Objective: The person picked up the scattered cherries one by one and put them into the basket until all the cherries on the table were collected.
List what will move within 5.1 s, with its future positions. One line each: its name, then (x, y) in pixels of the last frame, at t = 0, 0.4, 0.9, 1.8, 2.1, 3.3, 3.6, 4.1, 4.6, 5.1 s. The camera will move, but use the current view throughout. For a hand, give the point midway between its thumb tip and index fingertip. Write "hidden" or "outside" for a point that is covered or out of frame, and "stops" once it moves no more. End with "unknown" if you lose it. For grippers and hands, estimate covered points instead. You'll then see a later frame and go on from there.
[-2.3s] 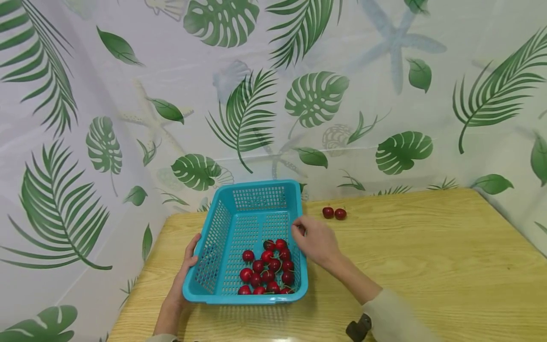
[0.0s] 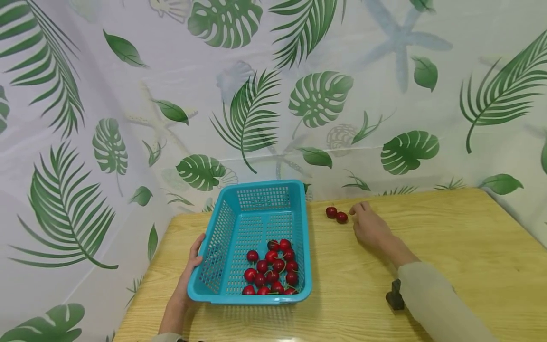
red cherry: (342, 218) (340, 219) (351, 219) (338, 244) (311, 241) (245, 264) stops
right hand: (355, 214) (352, 219) (357, 224) (352, 240) (328, 236) (267, 260) (267, 261) (270, 263) (271, 266) (261, 249)

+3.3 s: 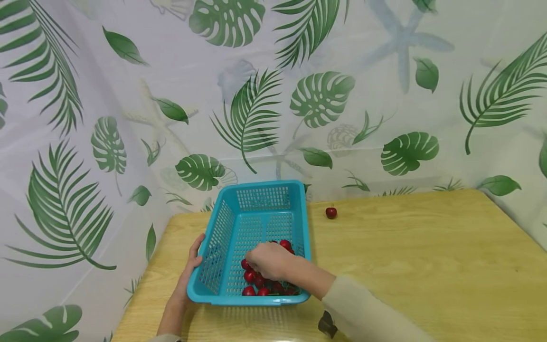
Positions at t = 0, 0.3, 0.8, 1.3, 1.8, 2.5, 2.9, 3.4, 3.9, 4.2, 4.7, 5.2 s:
red cherry: (331, 213) (331, 213) (331, 213) (331, 213) (331, 213) (331, 213) (334, 215) (337, 217) (341, 213) (344, 219) (340, 208) (315, 195)
right hand: (267, 260) (267, 261) (270, 263) (271, 267) (261, 250) (331, 204) (330, 207) (341, 208) (351, 211) (356, 218) (352, 209) (328, 197)

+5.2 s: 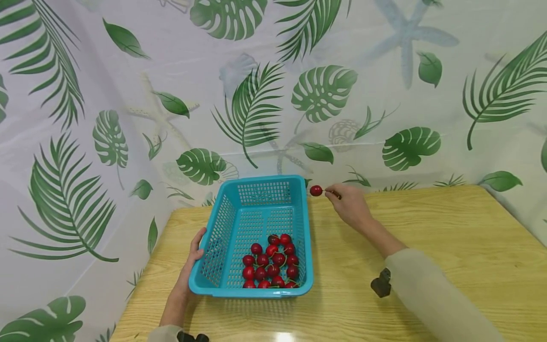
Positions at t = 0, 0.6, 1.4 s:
red cherry: (316, 190) (260, 214) (262, 241)
right hand: (329, 192) (280, 209) (279, 229)

